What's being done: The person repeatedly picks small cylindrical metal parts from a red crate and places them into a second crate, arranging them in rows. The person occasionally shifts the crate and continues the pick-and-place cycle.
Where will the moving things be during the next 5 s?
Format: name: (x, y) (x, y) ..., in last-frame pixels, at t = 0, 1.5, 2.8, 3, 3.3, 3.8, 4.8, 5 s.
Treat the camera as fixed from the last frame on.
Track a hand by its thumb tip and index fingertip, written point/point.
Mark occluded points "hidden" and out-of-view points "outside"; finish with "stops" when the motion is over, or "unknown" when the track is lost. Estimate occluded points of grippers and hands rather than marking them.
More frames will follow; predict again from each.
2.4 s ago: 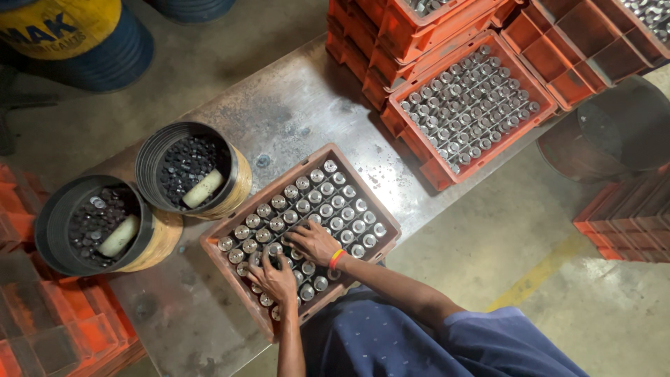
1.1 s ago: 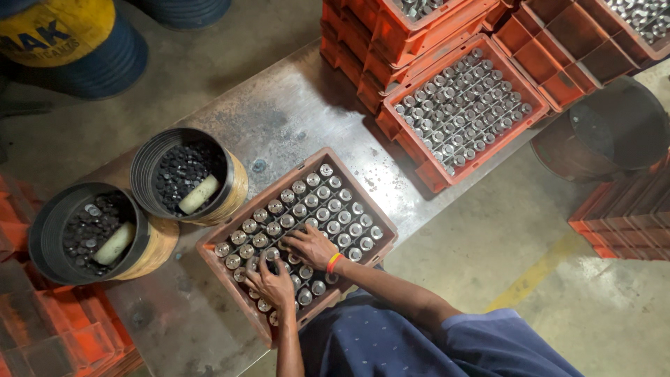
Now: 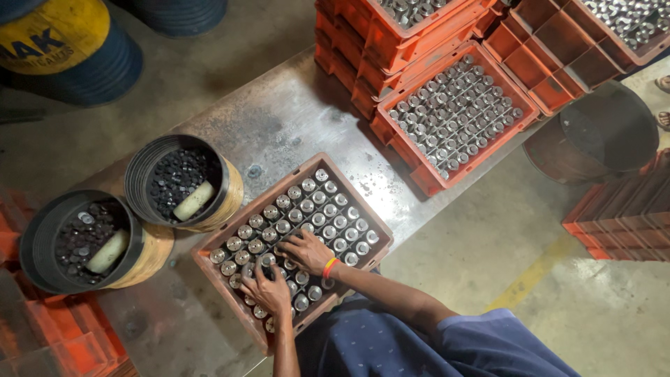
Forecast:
small metal cylinder: (267, 261) (268, 260) (267, 260) (266, 260) (266, 261) (269, 259) (285, 268) (286, 265)
left hand: (272, 263)/(261, 258) (273, 261)/(262, 258) (272, 263)/(260, 259) (271, 263)/(260, 259) (273, 261)/(260, 257) (276, 254)/(261, 254) (289, 271)/(280, 265) (294, 264)/(280, 263)
right hand: (285, 256)/(280, 244) (287, 256)/(280, 243) (283, 256)/(278, 245) (283, 256)/(279, 244) (283, 256)/(274, 245) (284, 259)/(279, 253) (310, 258)/(302, 254) (298, 260)/(298, 254)

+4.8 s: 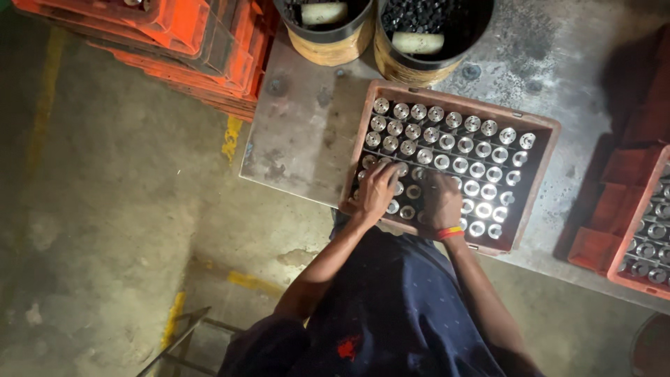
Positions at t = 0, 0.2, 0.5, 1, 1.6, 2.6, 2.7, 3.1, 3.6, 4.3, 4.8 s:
small metal cylinder: hidden hidden hidden hidden hidden (376, 181) (375, 181) (361, 190) (381, 205) hidden hidden
small metal cylinder: hidden hidden hidden hidden hidden hidden hidden (419, 207) (403, 193) hidden hidden
left hand: (400, 174)/(399, 163) (407, 173)/(399, 160) (405, 168)/(397, 159) (393, 188)/(403, 174) (379, 184)/(375, 176) (367, 202)/(373, 192) (365, 200)/(371, 192) (364, 184)/(362, 179) (375, 207)/(377, 199) (377, 204)/(390, 188) (452, 142)/(444, 124)
right hand: (427, 185)/(427, 176) (415, 175)/(420, 171) (451, 177)/(457, 172) (431, 198)/(435, 177) (406, 200)/(415, 188) (396, 207)/(388, 193) (392, 204)/(387, 195) (427, 197)/(445, 177) (402, 218)/(398, 200) (407, 223)/(404, 210) (459, 145)/(468, 132)

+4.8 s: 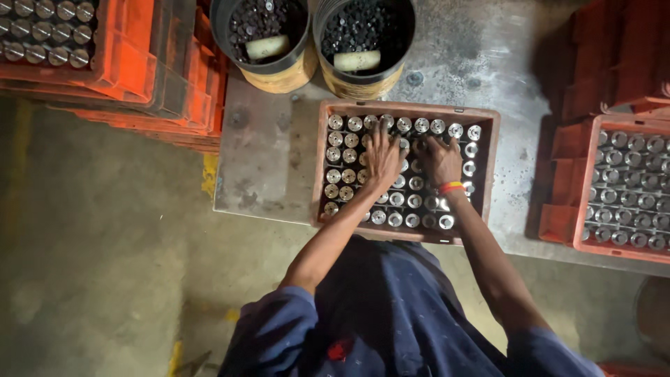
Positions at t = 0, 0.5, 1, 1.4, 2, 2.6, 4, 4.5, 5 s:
small metal cylinder: hidden (463, 145) (437, 147) hidden hidden hidden hidden hidden hidden
small metal cylinder: hidden hidden hidden hidden (432, 168) (413, 162) hidden hidden hidden
small metal cylinder: hidden hidden hidden hidden hidden hidden hidden (426, 201) (405, 197)
left hand: (410, 145)/(399, 130) (410, 129)/(403, 124) (401, 158)/(404, 147) (401, 165)/(391, 154) (390, 153)/(383, 150) (392, 175)/(399, 161) (390, 196)/(387, 183) (381, 188)/(378, 187) (386, 209)/(393, 199)
right hand: (415, 146)/(421, 134) (465, 133)/(457, 125) (430, 168)/(430, 149) (421, 164)/(431, 137) (442, 161)/(445, 155) (417, 182)/(419, 160) (407, 202)/(408, 191) (441, 190)/(443, 183) (406, 216)/(406, 195)

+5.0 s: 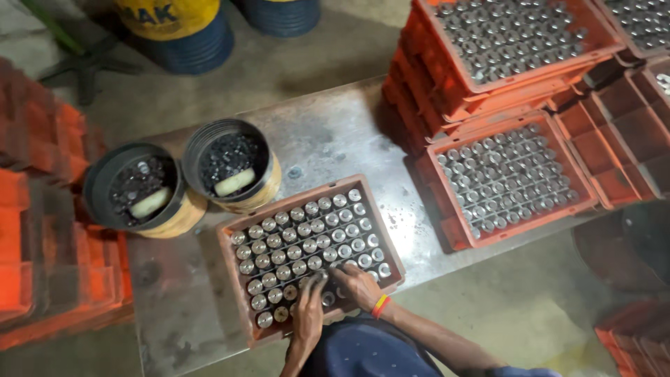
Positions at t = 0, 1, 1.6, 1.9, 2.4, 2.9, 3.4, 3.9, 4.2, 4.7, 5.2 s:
small metal cylinder: hidden hidden hidden hidden hidden hidden (387, 214) (358, 229) hidden hidden hidden
left hand: (322, 291)/(324, 278) (328, 280)/(330, 280) (339, 253)/(339, 247) (344, 212)/(330, 208) (340, 213)/(333, 210) (346, 233)/(335, 227) (321, 223)/(339, 222) (349, 249)/(342, 237) (355, 246)/(346, 242) (353, 260)/(346, 244) (362, 261)/(347, 257)
right hand: (344, 288)/(335, 269) (359, 261)/(357, 262) (354, 236)/(356, 229) (338, 214)/(338, 207) (363, 201)/(358, 202) (357, 232)/(352, 221) (377, 213)/(373, 205) (370, 245)/(365, 236) (367, 248)/(367, 238) (372, 256)/(374, 237) (370, 262)/(367, 255)

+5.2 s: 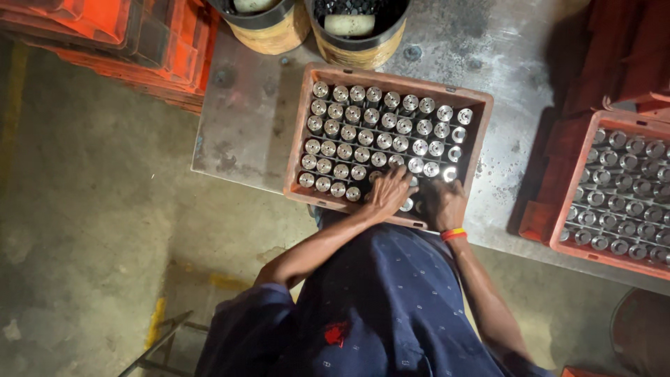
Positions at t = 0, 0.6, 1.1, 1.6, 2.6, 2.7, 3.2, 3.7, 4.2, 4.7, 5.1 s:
small metal cylinder: hidden hidden hidden hidden hidden hidden hidden (441, 200) (432, 189) hidden hidden
left hand: (419, 186)/(408, 174) (409, 200)/(413, 184) (393, 206)/(406, 195) (387, 167)/(400, 168) (416, 186)/(432, 176) (418, 185)/(433, 174) (421, 177)/(434, 174) (425, 156)/(424, 164) (427, 174)/(431, 171) (440, 161)/(438, 142) (437, 148)/(431, 137)
right hand: (427, 192)/(428, 184) (429, 201)/(439, 185) (413, 214)/(416, 203) (446, 195)/(446, 192) (421, 204)/(424, 204) (420, 206)/(425, 206) (420, 205)/(425, 205) (439, 192)/(436, 193) (428, 206)/(433, 191) (436, 179)/(446, 166) (450, 175)/(458, 168)

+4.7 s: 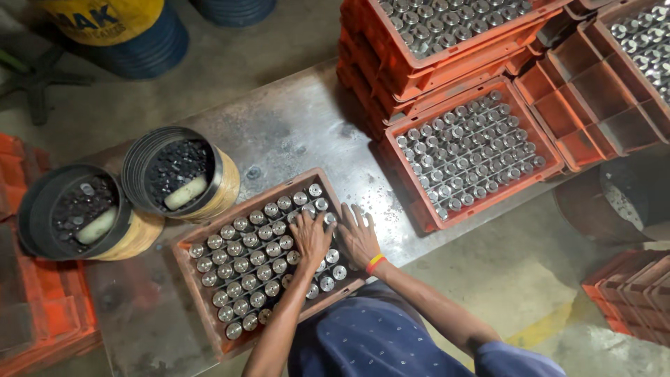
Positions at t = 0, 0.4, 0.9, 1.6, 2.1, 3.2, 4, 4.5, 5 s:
faded red crate of metal cylinders: (270, 262) (270, 262) (270, 262) (270, 262) (270, 262) (261, 260) (248, 258) stops
yellow-wrapped bucket of dark brownish caps: (84, 214) (84, 214) (84, 214) (84, 214) (84, 214) (84, 214) (137, 208) (193, 174) (197, 173)
yellow-wrapped bucket of black caps: (178, 174) (178, 174) (178, 174) (178, 174) (178, 174) (178, 174) (246, 141) (289, 111) (282, 114)
left hand: (334, 225)/(322, 214) (322, 220)/(313, 215) (334, 229)/(336, 215) (318, 203)/(311, 200) (323, 215)/(321, 200) (223, 267)/(219, 282) (189, 219)/(181, 218) (219, 218)/(200, 206) (214, 292)/(203, 291)
right hand: (342, 240)/(341, 225) (344, 232)/(346, 222) (344, 247)/(340, 229) (336, 237)/(338, 220) (336, 236)/(338, 219) (273, 214)/(274, 184) (271, 186)/(265, 171) (310, 153)/(306, 142) (169, 168)/(176, 141)

